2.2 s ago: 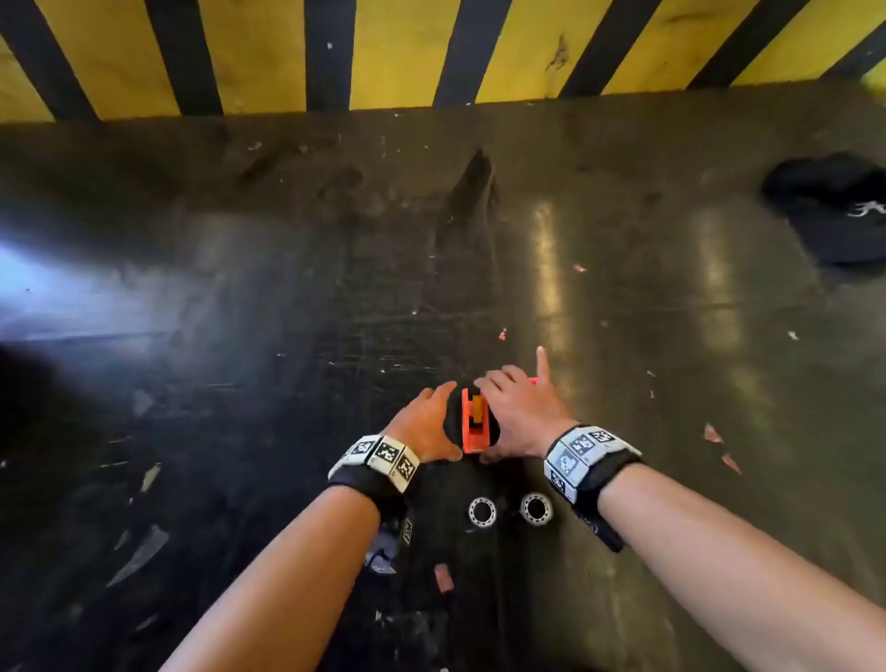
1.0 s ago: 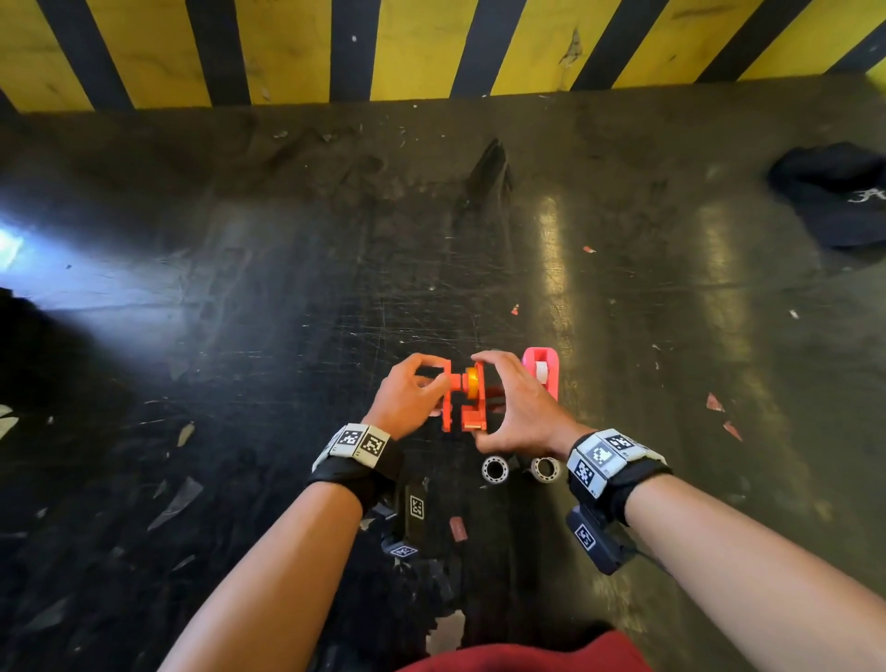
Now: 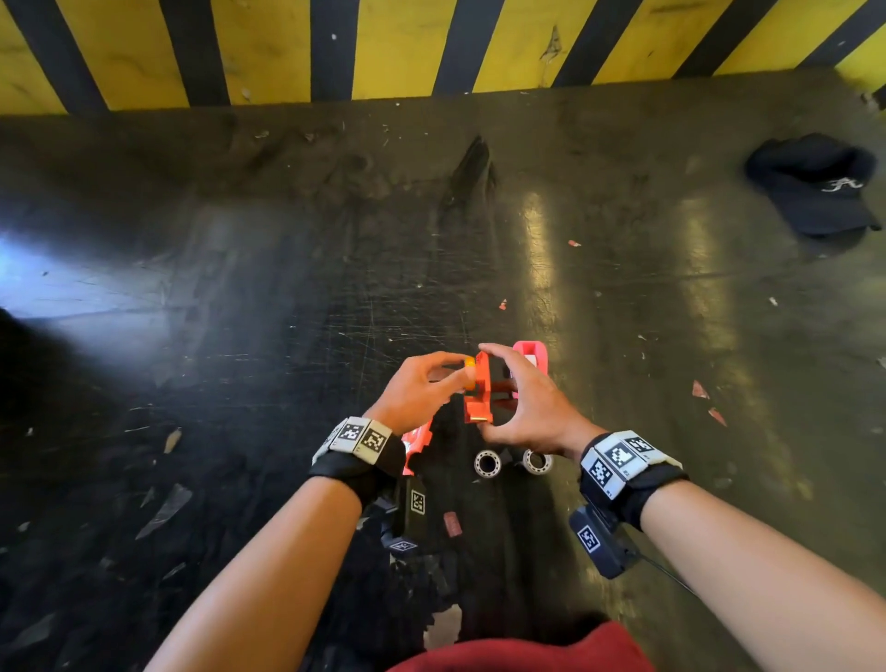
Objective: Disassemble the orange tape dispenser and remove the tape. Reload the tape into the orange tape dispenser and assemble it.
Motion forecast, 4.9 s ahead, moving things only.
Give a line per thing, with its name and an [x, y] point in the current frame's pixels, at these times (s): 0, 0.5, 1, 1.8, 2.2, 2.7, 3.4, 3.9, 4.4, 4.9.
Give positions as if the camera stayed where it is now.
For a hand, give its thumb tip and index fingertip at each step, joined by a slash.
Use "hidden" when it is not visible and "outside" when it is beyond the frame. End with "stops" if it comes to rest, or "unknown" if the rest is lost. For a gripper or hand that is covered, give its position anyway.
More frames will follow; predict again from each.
orange tape dispenser body: [480, 389] [501, 387] [515, 394] [491, 405] [483, 409] [486, 402] [498, 401] [495, 402] [487, 405] [483, 404]
orange dispenser side panel: [415, 443] [415, 443] [415, 443] [415, 443] [415, 443] [415, 443] [416, 453] [429, 408] [457, 395] [455, 395]
yellowish tape roll: [469, 371] [461, 428] [461, 431] stops
clear tape roll: [487, 463] [487, 463] [490, 464] [469, 389] [477, 390] [482, 378] [493, 379] [487, 381] [482, 386] [479, 385]
left hand: [470, 370]/[472, 357] [468, 436]/[472, 404] [498, 481]/[498, 438] [466, 384]/[467, 375] [471, 373]/[464, 375] [481, 395]/[483, 384] [440, 392]/[430, 364] [432, 399]/[422, 367] [454, 386]/[462, 352] [454, 386]/[457, 354]
right hand: [479, 430]/[480, 350] [494, 419]/[506, 347] [507, 427]/[521, 354] [490, 444]/[490, 363] [479, 445]/[480, 375] [480, 435]/[484, 370] [490, 433]/[495, 367] [489, 436]/[489, 367] [479, 438]/[479, 372] [478, 438]/[479, 369]

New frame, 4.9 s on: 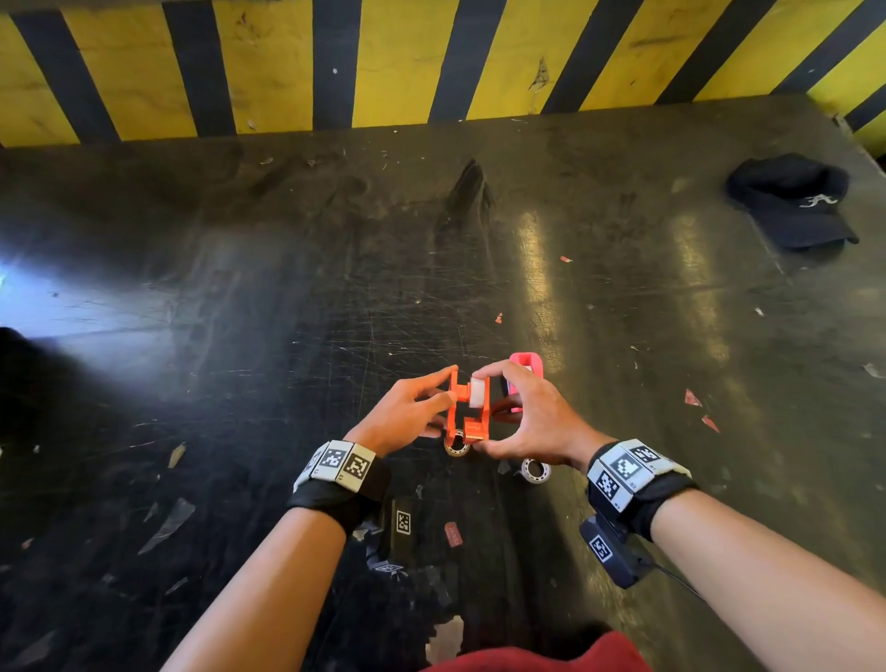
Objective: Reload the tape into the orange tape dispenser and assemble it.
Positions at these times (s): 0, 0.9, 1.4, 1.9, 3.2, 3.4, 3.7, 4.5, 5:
orange tape dispenser body: [480, 412] [473, 403] [473, 394] [480, 393] [482, 413] [481, 416] [482, 416] [485, 410] [486, 409]
orange dispenser side panel: [453, 403] [457, 399] [457, 392] [469, 391] [469, 410] [470, 412] [468, 409] [472, 404] [473, 404]
left hand: [452, 395]/[455, 365] [456, 389]/[459, 358] [450, 389]/[454, 373] [461, 396]/[466, 367] [479, 401]/[479, 397] [479, 416]/[480, 417] [478, 439]/[480, 437] stops
right hand: [476, 445]/[476, 379] [471, 436]/[476, 359] [471, 429]/[476, 357] [482, 432]/[488, 356] [478, 448]/[480, 379] [476, 453]/[477, 387] [478, 455]/[477, 388] [484, 449]/[483, 378] [483, 450]/[483, 381]

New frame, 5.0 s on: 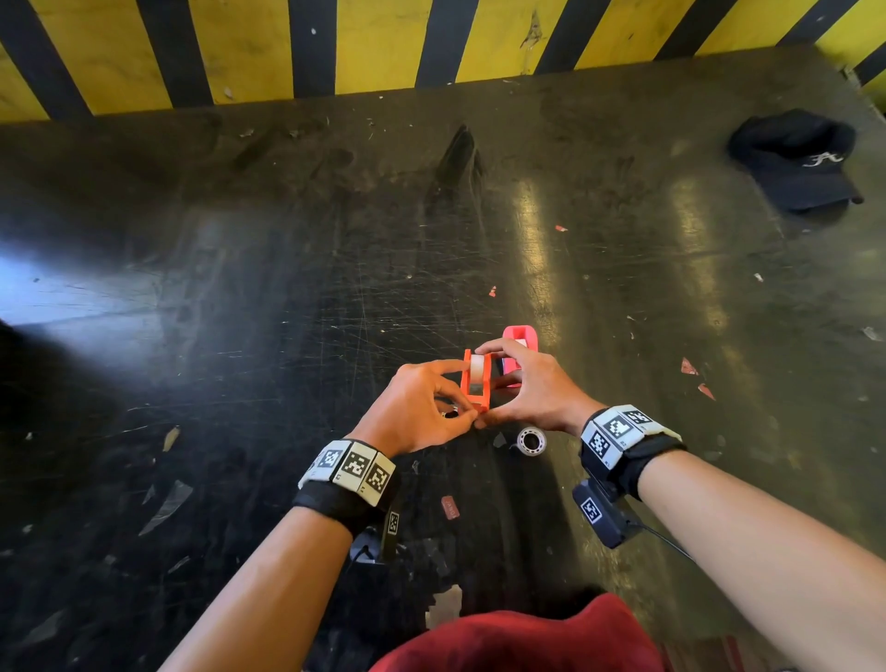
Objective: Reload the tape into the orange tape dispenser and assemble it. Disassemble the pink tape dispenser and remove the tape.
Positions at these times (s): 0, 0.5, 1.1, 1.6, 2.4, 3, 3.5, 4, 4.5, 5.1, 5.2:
orange tape dispenser body: [480, 384] [482, 383] [484, 386] [481, 359] stops
orange dispenser side panel: [467, 378] [468, 379] [470, 381] [470, 354] stops
pink tape dispenser: [519, 353] [519, 353] [519, 353] [520, 351] [522, 342] [511, 383] [534, 367] [525, 348] [533, 350] stops
clear tape roll: [476, 369] [479, 367] [479, 369] [477, 344] stops
clear tape roll: hidden hidden hidden [522, 343] [522, 338] [507, 366] [493, 357] [476, 346] [471, 355] [477, 376] [468, 381]
left hand: [473, 418]/[475, 412] [473, 420]/[474, 417] [475, 421]/[467, 340] [477, 395]/[469, 327] [481, 395]/[464, 307] [511, 380]/[509, 345] [497, 374]/[499, 341] [477, 362]/[478, 331] [476, 375]/[473, 339] [478, 394]/[476, 359] [474, 396]/[470, 364]
right hand: [477, 424]/[476, 356] [479, 422]/[479, 355] [491, 427]/[480, 336] [517, 375]/[502, 299] [523, 387]/[522, 311] [509, 427]/[504, 326] [533, 416]/[525, 328] [529, 394]/[523, 320] [494, 361]/[494, 354] [492, 378]/[494, 380] [503, 375]/[504, 379]

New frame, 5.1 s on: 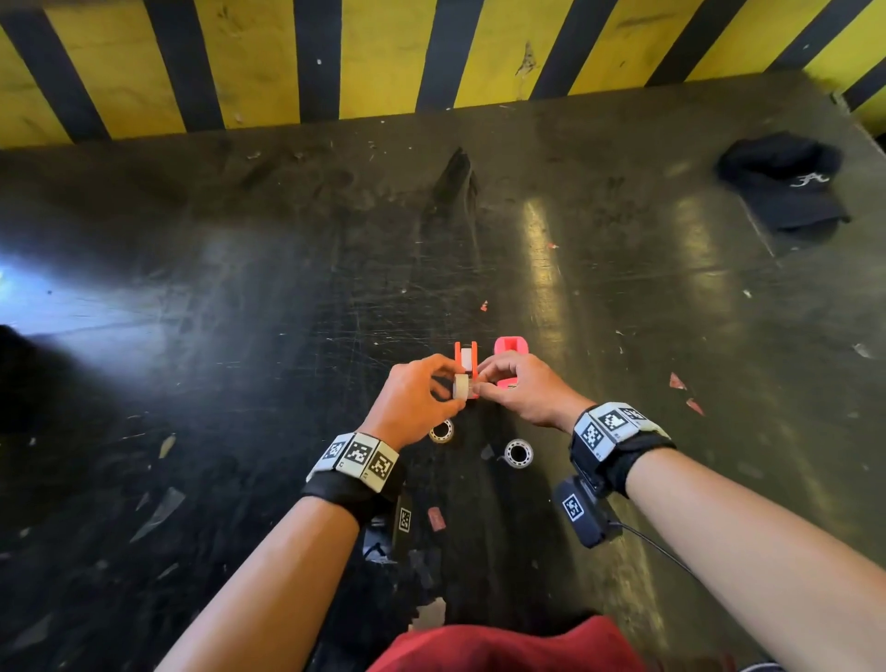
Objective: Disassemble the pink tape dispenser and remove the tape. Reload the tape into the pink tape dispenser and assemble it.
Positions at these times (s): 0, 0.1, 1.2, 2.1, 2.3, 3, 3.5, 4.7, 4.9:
pink tape dispenser: [511, 360] [511, 360] [511, 360] [511, 360] [511, 360] [510, 365] [475, 365] stops
clear tape roll: [518, 453] [518, 453] [494, 398] [481, 390] [481, 390] [472, 379] [478, 350] [475, 357] [476, 359]
clear tape roll: [461, 387] [453, 392] [471, 466] stops
small clear plastic spool hub: [473, 387] [482, 385] [525, 383] [492, 388] [491, 388] hidden hidden hidden hidden
left hand: [462, 405]/[461, 371] [459, 407]/[456, 375] [499, 415]/[495, 387] [481, 400]/[479, 375] [480, 401]/[477, 376] [472, 389]/[470, 366] [476, 360]/[477, 334] [471, 359]/[456, 337] [459, 367]/[457, 346]
right hand: [477, 390]/[479, 391] [488, 387]/[490, 391] [530, 382]/[534, 388] [490, 390]/[491, 393] [487, 391]/[488, 393] [513, 418]/[507, 335] [477, 410]/[473, 327] [472, 412]/[477, 343] [473, 413]/[477, 345]

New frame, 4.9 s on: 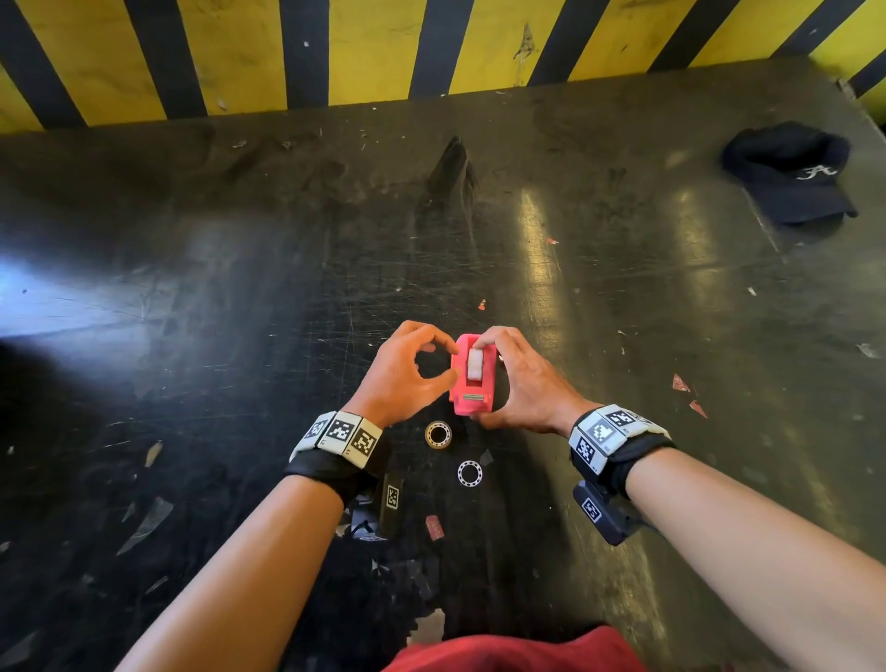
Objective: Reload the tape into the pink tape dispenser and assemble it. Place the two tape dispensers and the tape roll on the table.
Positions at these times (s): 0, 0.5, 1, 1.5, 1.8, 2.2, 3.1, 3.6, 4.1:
pink tape dispenser: [473, 376] [473, 380] [470, 388] [473, 380] [498, 367] [507, 365] stops
yellowish tape roll: [438, 435] [438, 435] [438, 435] [438, 435] [438, 435] [438, 435] [438, 435] [438, 437] [392, 387]
clear tape roll: [475, 364] [473, 366] [471, 375] [474, 369] [500, 359] stops
clear tape roll: [469, 474] [469, 474] [469, 474] [469, 474] [469, 474] [469, 474] [469, 474] [469, 473] [433, 386]
left hand: [458, 374]/[455, 352] [470, 382]/[471, 375] [466, 407]/[468, 405] [462, 419]/[472, 408] [437, 406]/[450, 391] [452, 418]/[438, 372] [481, 397]/[447, 355] [440, 467]/[446, 415] [402, 396]/[397, 372]
right hand: [472, 421]/[476, 349] [468, 424]/[472, 353] [466, 430]/[472, 361] [463, 422]/[474, 356] [494, 410]/[493, 331] [507, 404]/[501, 333] [509, 408]/[499, 333] [475, 493]/[462, 451] [429, 398]/[424, 378]

